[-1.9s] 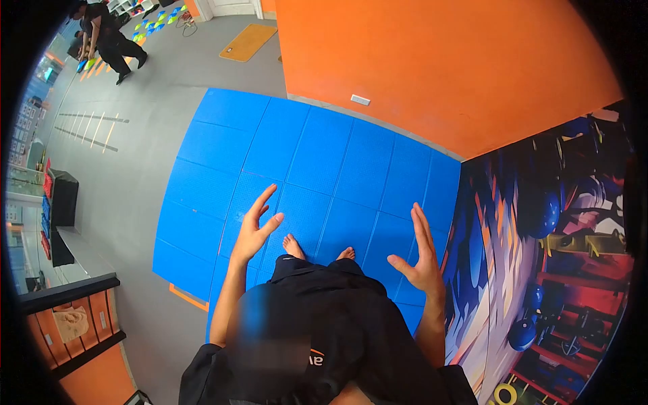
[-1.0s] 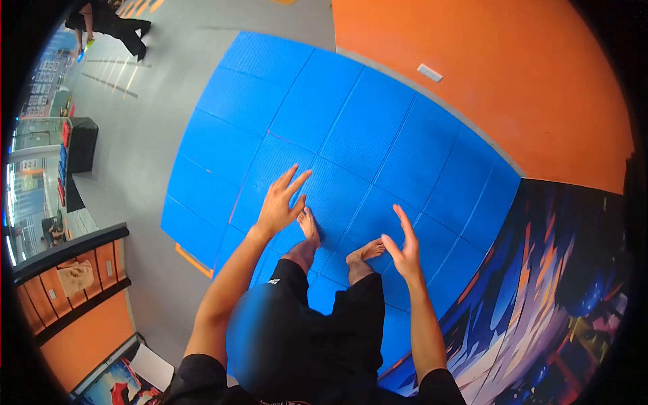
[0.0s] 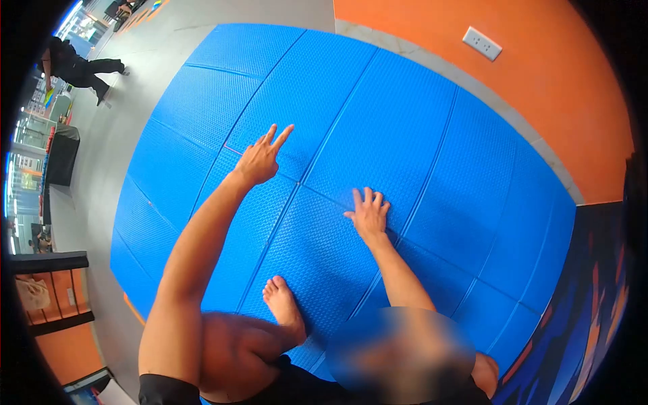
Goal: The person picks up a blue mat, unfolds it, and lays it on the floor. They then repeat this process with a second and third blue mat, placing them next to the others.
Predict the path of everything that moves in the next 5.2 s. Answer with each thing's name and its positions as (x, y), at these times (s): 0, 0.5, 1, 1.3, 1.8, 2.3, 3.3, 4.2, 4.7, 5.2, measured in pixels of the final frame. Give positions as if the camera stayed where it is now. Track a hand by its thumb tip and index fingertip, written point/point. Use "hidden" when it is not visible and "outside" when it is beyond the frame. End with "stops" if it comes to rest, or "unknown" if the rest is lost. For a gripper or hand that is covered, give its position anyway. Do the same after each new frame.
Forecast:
blue folding foam mat: (425, 157) (421, 148) (420, 153) (427, 154) (434, 153) (462, 166) (487, 197) (457, 178) (460, 176) (466, 177)
left hand: (268, 161)/(291, 125) (258, 162)/(284, 133) (268, 187)/(293, 140) (279, 159)/(301, 125) (322, 170)/(363, 141) (386, 228)/(434, 201) (425, 240)/(454, 231) (384, 226)/(408, 215) (393, 251)/(410, 222) (436, 244)/(459, 219)
right hand: (346, 212)/(356, 192) (351, 210)/(352, 194) (362, 207)/(356, 190) (388, 211)/(384, 191) (425, 233)/(430, 193) (444, 192)/(481, 150) (477, 254)/(486, 223) (434, 263)/(430, 231) (438, 252)/(431, 235) (451, 254)/(448, 235)

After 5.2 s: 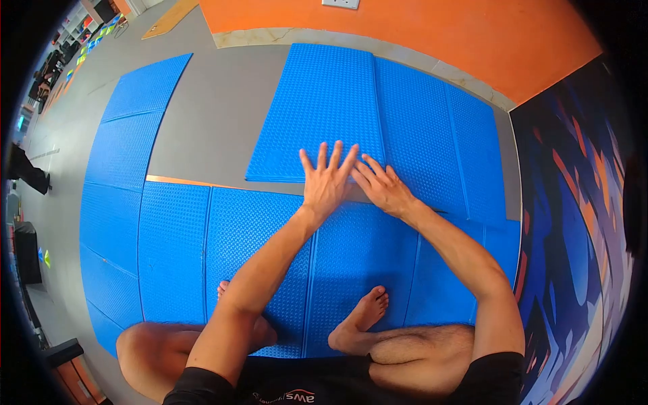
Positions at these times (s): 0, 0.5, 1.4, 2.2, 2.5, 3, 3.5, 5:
blue folding foam mat: (370, 122) (359, 131) (327, 127) (339, 125) (344, 123) (360, 137) (335, 174) (324, 167)
left hand: (347, 183)/(353, 146) (292, 170)/(325, 141) (280, 197)/(284, 144) (335, 226)/(330, 153) (315, 219)/(346, 164) (330, 207)/(365, 197) (253, 217)/(280, 223) (247, 171)/(225, 158)
right hand: (366, 186)/(354, 169) (348, 191)/(356, 141) (330, 140)/(358, 118) (339, 119)/(349, 84) (352, 135)/(348, 93) (372, 187)/(372, 165) (358, 205)/(346, 180) (406, 190)/(432, 161)

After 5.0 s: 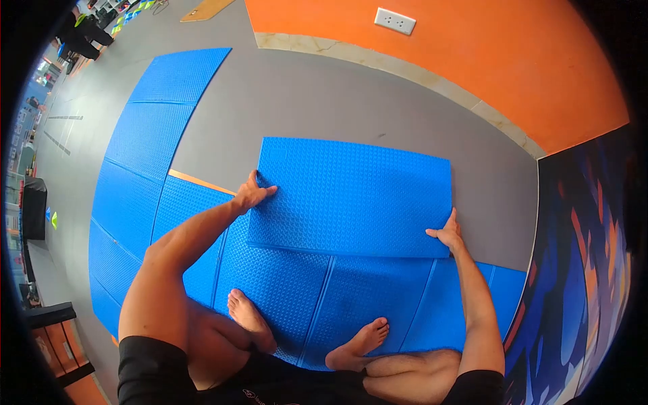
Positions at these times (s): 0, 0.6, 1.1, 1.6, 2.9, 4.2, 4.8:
blue folding foam mat: (352, 198) (351, 203) (378, 150) (465, 88) hidden hidden hidden
left hand: (275, 189)/(254, 170) (266, 189)/(262, 166) (261, 136)/(262, 129) (20, 220)/(44, 194) unknown
right hand: (426, 231)/(456, 207) (433, 232)/(461, 219) (475, 195)/(489, 194) (602, 294)/(599, 279) unknown

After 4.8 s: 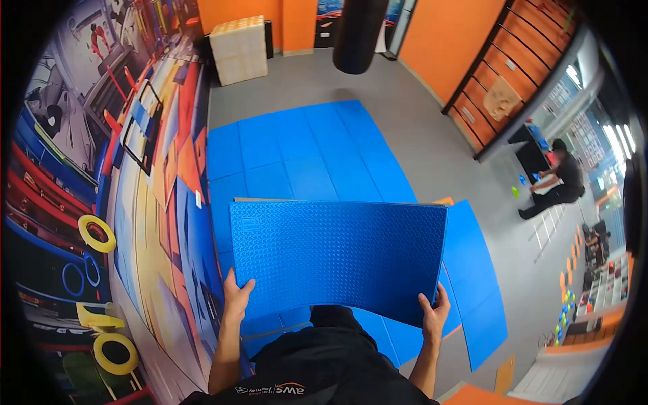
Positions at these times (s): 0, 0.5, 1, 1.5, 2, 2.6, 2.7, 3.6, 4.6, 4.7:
blue folding foam mat: (337, 255) (303, 165) (255, 116) (254, 85) (252, 56) (239, 47) (238, 46) (243, 43) (245, 84) (246, 88)
left hand: (254, 282)/(245, 262) (234, 197)/(226, 187) (201, 143)/(194, 139) (206, 94)/(202, 91) (215, 63)/(208, 63) (207, 50)/(204, 49) (205, 49)/(203, 48) (214, 41)/(212, 41) (223, 80)/(220, 80) (224, 84)/(221, 84)
right hand: (419, 296)/(433, 281) (378, 159)/(388, 147) (304, 87)/(313, 81) (292, 62)/(302, 60) (285, 32)/(291, 29) (262, 26)/(268, 24) (260, 26)/(266, 25) (264, 23)/(268, 25) (262, 72)/(266, 71) (265, 77)/(268, 77)

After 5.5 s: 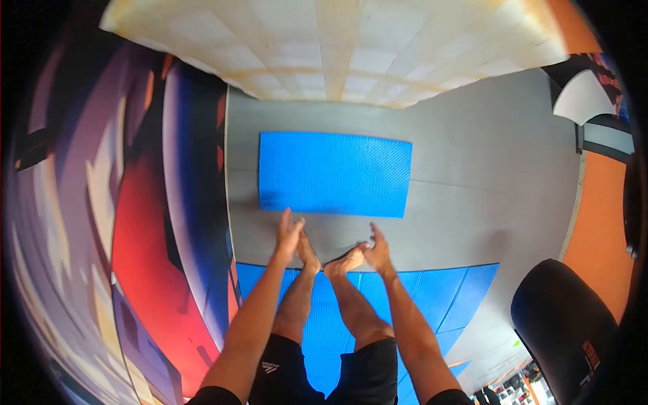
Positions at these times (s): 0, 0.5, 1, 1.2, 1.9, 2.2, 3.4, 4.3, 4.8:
left hand: (302, 219)/(289, 208) (296, 303)/(292, 267) (286, 371)/(299, 319) (328, 390)/(341, 342) outside outside unknown
right hand: (357, 245)/(373, 222) (365, 320)/(393, 278) (379, 401)/(428, 367) outside/(421, 392) outside outside outside outside outside

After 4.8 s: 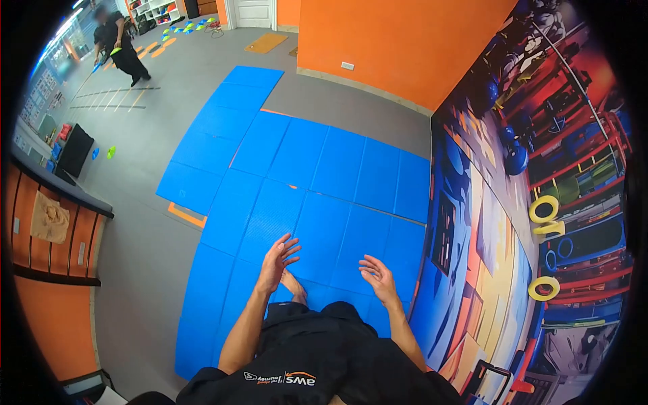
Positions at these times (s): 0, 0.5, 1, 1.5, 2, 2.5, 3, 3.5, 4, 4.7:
blue folding foam mat: (339, 164) (339, 164) (339, 164) (339, 164) (339, 164) (339, 164) (339, 164) (339, 164) (339, 164) (314, 162)
right hand: (362, 273)/(365, 257) (336, 231)/(338, 216) (316, 160)/(318, 147) (287, 137)/(291, 128) (271, 127)/(278, 117) (293, 129)/(301, 118) (304, 130)/(321, 109) (281, 154)/(291, 129) (288, 188)/(288, 172) (288, 186)/(291, 177)

